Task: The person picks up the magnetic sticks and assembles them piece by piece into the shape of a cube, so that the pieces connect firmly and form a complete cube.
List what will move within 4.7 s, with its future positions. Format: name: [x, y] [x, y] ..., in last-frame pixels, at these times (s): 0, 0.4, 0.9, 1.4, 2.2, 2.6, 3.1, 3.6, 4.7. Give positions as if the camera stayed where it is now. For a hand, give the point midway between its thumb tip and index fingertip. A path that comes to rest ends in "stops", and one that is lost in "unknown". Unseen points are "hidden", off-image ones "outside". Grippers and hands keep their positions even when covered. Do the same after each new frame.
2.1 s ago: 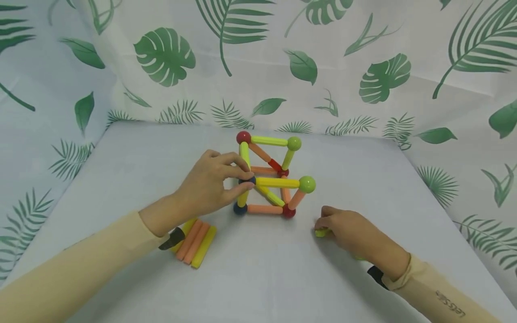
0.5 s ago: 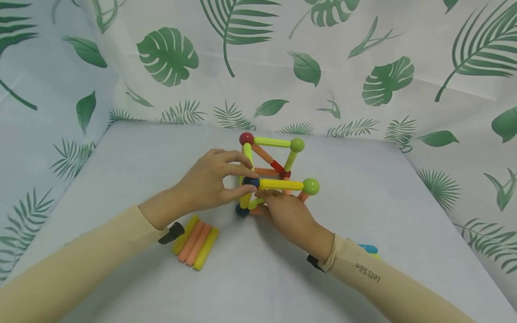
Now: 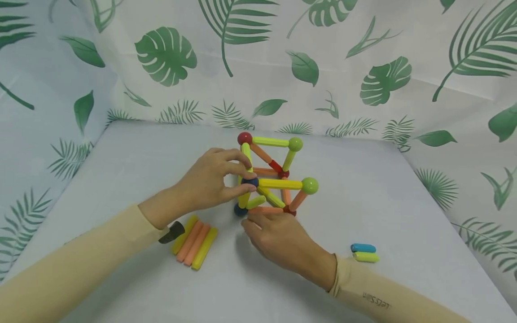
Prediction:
long yellow stick: [205, 248] [203, 250] [235, 260] [281, 210] [280, 198] [280, 197] [280, 195] [280, 193] [275, 192]
left hand: [262, 186] [261, 187] [261, 186] [262, 186] [263, 185] [263, 185] [277, 183] [273, 184] [252, 178]
right hand: [255, 225] [224, 246] [251, 252] [294, 209] [292, 198] [292, 198] [289, 196] [311, 184] [293, 214]

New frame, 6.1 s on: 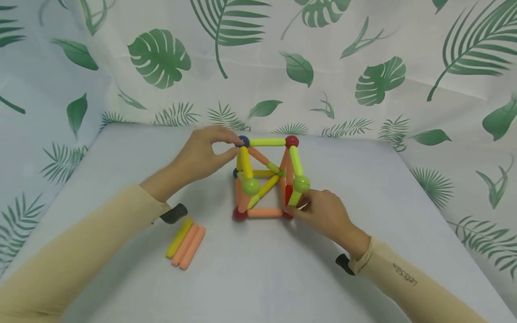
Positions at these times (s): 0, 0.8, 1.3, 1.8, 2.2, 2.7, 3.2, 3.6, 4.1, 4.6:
long orange stick: [193, 248] [193, 248] [193, 248] [190, 249] [199, 252] [213, 255] [247, 255] [267, 208] [271, 189] [275, 185]
long orange stick: [185, 245] [185, 245] [185, 245] [185, 245] [191, 247] [204, 251] stops
left hand: [252, 151] [258, 187] [256, 187] [255, 187] [255, 187] [255, 187] [255, 188] [256, 188] [269, 188] [273, 188]
right hand: [299, 209] [302, 216] [251, 252] [204, 245] [212, 246] [227, 249] [259, 255] [279, 211] [284, 191] [300, 189]

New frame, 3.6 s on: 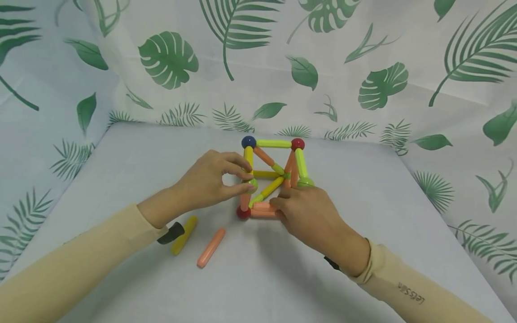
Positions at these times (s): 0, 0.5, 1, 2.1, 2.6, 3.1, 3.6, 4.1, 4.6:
long orange stick: [272, 207] [277, 188] [280, 185] stops
short blue stick: [361, 248] [361, 248] [361, 248] [361, 248] [363, 248] [359, 242] [336, 235] [286, 214] [285, 211]
short lime green stick: [364, 257] [364, 257] [364, 257] [364, 257] [364, 258] [356, 250] hidden hidden hidden
left hand: [262, 188] [274, 188] [278, 188] [267, 189] [269, 188] [268, 188] stops
right hand: [284, 210] [289, 191] [304, 189] [348, 205] [370, 253] [364, 249] [341, 242] [294, 215] [294, 209]

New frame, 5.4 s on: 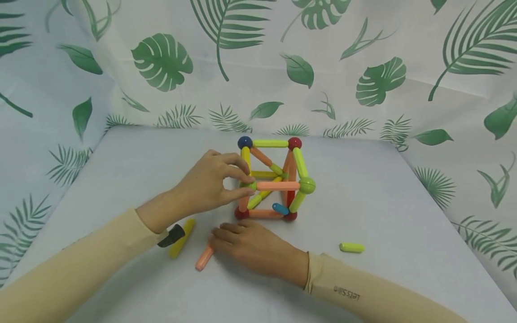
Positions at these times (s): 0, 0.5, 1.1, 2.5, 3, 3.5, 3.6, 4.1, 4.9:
long orange stick: [209, 250] [236, 261] [264, 212] [278, 223] [268, 212] [263, 206] [262, 208] [262, 202] [265, 199]
right hand: [230, 244] [256, 254] [274, 213] [282, 224] [270, 214] [269, 206] [269, 208] [273, 204] [278, 201]

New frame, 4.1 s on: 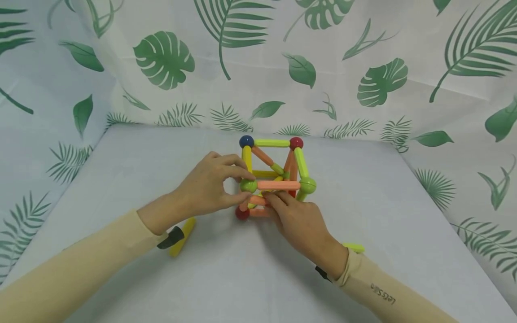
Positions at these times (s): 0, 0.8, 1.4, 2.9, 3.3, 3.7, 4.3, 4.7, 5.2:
short lime green stick: [354, 248] [354, 248] [354, 248] [352, 252] [336, 247] [312, 250] [284, 227] [289, 153] [286, 153]
right hand: [274, 204] [279, 201] [285, 205] [354, 254] [339, 249] [316, 252] [290, 228] [291, 157] [292, 154]

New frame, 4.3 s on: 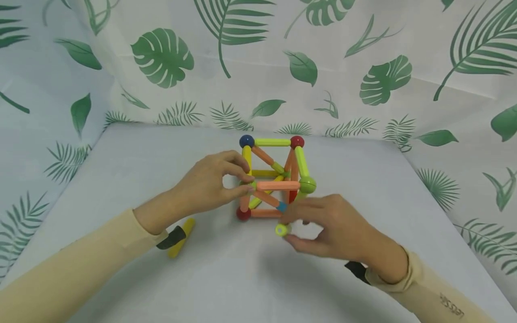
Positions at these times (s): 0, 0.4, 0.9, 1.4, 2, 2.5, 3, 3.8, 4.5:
short lime green stick: [284, 230] [289, 153] stops
long yellow stick: [182, 238] [182, 238] [182, 238] [182, 238] [182, 238] [182, 238] [182, 238] [180, 240] [232, 254]
right hand: [290, 231] [291, 157] [293, 154] [294, 155] [295, 155] [292, 154] [259, 227] [201, 245] [243, 251]

